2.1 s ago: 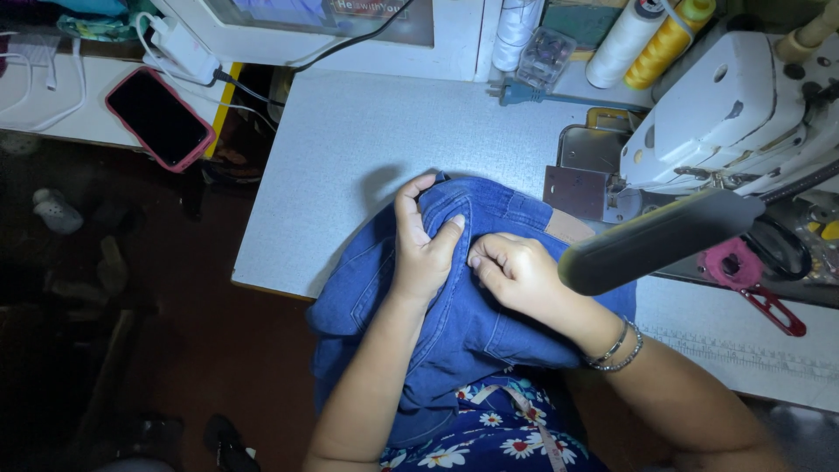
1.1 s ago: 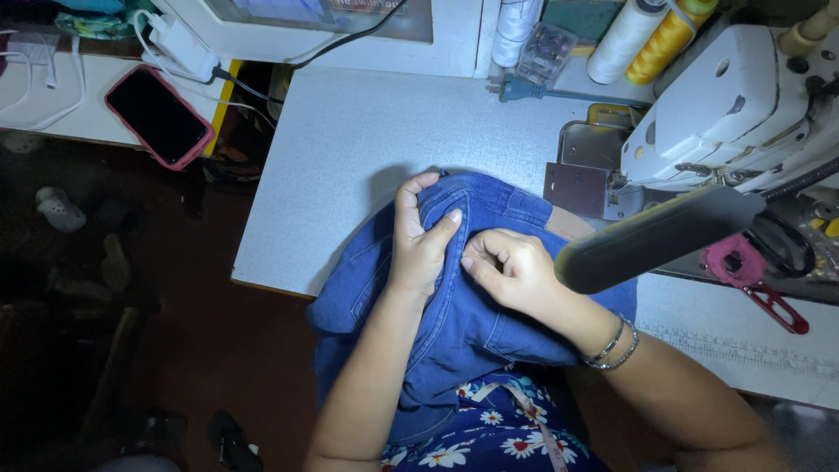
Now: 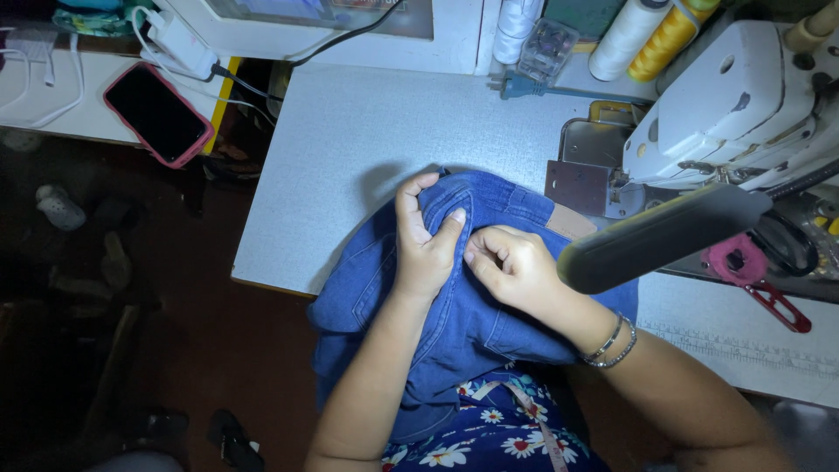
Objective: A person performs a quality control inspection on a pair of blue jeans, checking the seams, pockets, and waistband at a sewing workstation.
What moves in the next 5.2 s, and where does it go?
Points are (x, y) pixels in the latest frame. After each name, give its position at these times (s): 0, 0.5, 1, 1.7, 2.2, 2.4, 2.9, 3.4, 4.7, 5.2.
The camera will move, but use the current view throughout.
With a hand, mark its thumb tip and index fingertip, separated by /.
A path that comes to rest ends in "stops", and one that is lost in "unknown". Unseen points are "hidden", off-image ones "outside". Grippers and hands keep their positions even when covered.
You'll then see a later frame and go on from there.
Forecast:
right hand: (470, 252)/(472, 258) (480, 250)/(481, 257) (469, 261)/(474, 270) (458, 264)/(464, 268) (472, 268)/(475, 271) (459, 275)/(466, 278) (466, 267)/(470, 271) (456, 268)/(462, 272) (469, 258)/(474, 261) (455, 268)/(464, 272)

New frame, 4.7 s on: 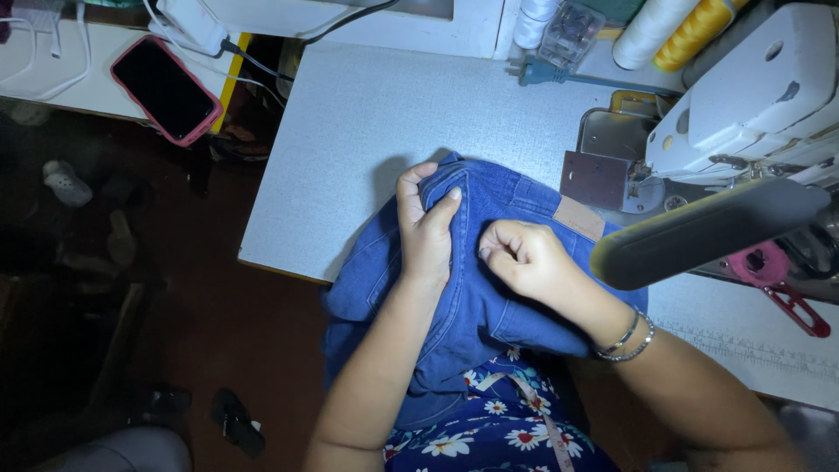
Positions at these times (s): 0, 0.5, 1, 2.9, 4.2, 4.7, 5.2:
blue jeans: (475, 286) (474, 286) (473, 288) (492, 297) (489, 289) stops
left hand: (456, 192)/(429, 167) (458, 192)/(431, 165) (458, 192)/(435, 168) (481, 205)/(457, 173) (486, 216)/(462, 192) stops
right hand: (481, 251)/(485, 255) (466, 262)/(474, 266) (495, 251)/(488, 258) (799, 340)/(818, 327) (504, 215)/(502, 229) stops

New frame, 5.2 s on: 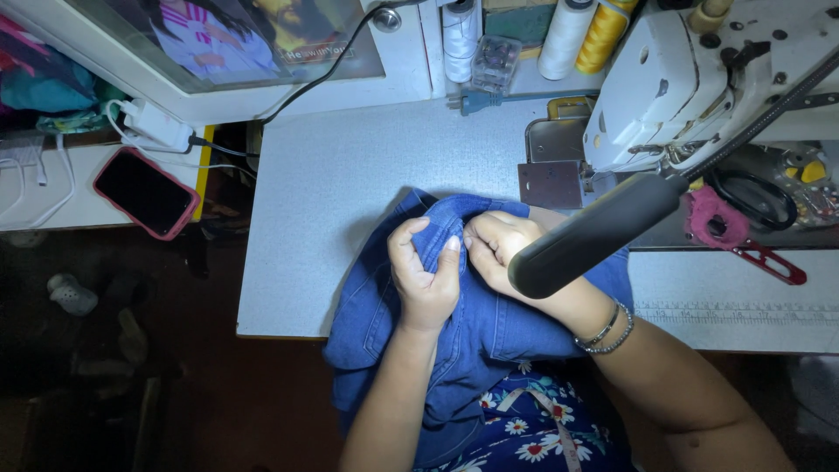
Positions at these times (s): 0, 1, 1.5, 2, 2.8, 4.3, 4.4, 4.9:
blue jeans: (468, 307) (467, 308) (464, 307) (463, 307) (462, 306) (483, 310) (483, 319) (472, 320)
red thread snips: (770, 262) (770, 262) (770, 262) (770, 262) (770, 262) (770, 262) (759, 258) (770, 286)
left hand: (452, 240)/(424, 223) (448, 240)/(416, 223) (446, 241)/(412, 217) (439, 234)/(411, 206) (448, 232)/(433, 218) (453, 242)/(435, 218) (448, 238)/(440, 220) (437, 231)/(444, 226)
right hand: (467, 233)/(469, 247) (471, 216)/(468, 227) (480, 220)/(477, 234) (475, 214)/(470, 220) (474, 218)/(470, 228) outside/(837, 301) (765, 289)/(764, 260) (801, 329)/(783, 273)

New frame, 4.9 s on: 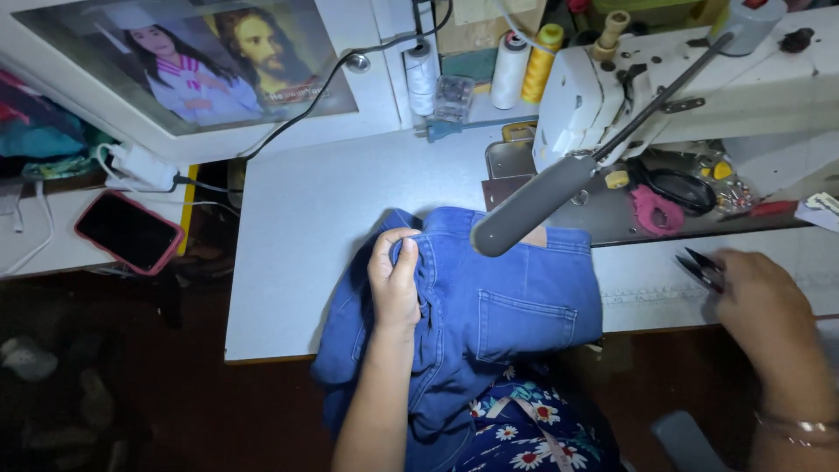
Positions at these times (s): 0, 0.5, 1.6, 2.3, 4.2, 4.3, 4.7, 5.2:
blue jeans: (448, 319) (447, 314) (449, 312) (449, 316) (307, 459) (317, 470) (527, 325) (491, 314)
red thread snips: (705, 270) (486, 258) (504, 264) hidden hidden hidden hidden (518, 304)
right hand: (733, 302)/(712, 256) (475, 262)/(477, 247) (471, 263)/(475, 249) (760, 269)/(761, 275) (419, 446)/(417, 462) (480, 449)/(474, 468) (712, 369)/(689, 363) (538, 300)/(493, 272)

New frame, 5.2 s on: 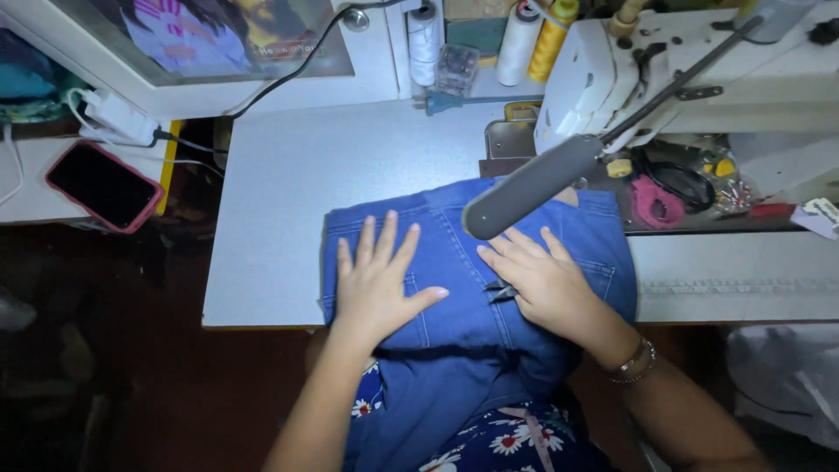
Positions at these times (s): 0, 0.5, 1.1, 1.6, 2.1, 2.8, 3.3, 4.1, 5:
blue jeans: (478, 299) (476, 297) (479, 290) (467, 281) stops
red thread snips: (506, 290) (504, 293) (486, 254) (471, 220) (464, 229) (469, 226) (460, 235) (459, 234) (462, 223)
left hand: (446, 296)/(417, 229) (431, 238)/(401, 195) (436, 213)/(425, 184) (435, 240)/(425, 164) (433, 240)/(427, 171) (431, 240)/(426, 175) (430, 239)/(426, 176) (429, 236)/(426, 173) (429, 232)/(427, 176)
right hand: (527, 288)/(484, 256) (513, 281)/(478, 254) (497, 243)/(481, 229) (445, 226)/(448, 230) (442, 232)/(449, 235) (448, 229)/(453, 234) (450, 237)/(455, 238) (451, 237)/(453, 235) (441, 224)/(444, 223)

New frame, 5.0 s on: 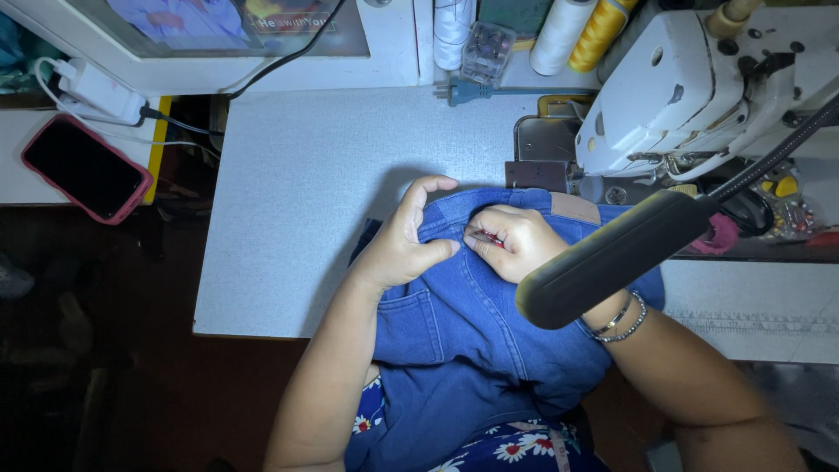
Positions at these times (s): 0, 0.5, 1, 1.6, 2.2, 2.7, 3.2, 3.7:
left hand: (450, 247)/(452, 184) (448, 246)/(451, 186) (450, 244)/(449, 180) (449, 245)/(448, 183) (447, 244)/(444, 181) (449, 240)/(448, 191) (456, 257)/(462, 220) (456, 257)/(461, 217)
right hand: (464, 239)/(468, 238) (475, 242)/(476, 239) (469, 240)/(471, 239) (475, 242)/(475, 238) (467, 247)/(472, 248) (478, 244)/(480, 245) (475, 249)/(481, 254) (469, 248)/(477, 252)

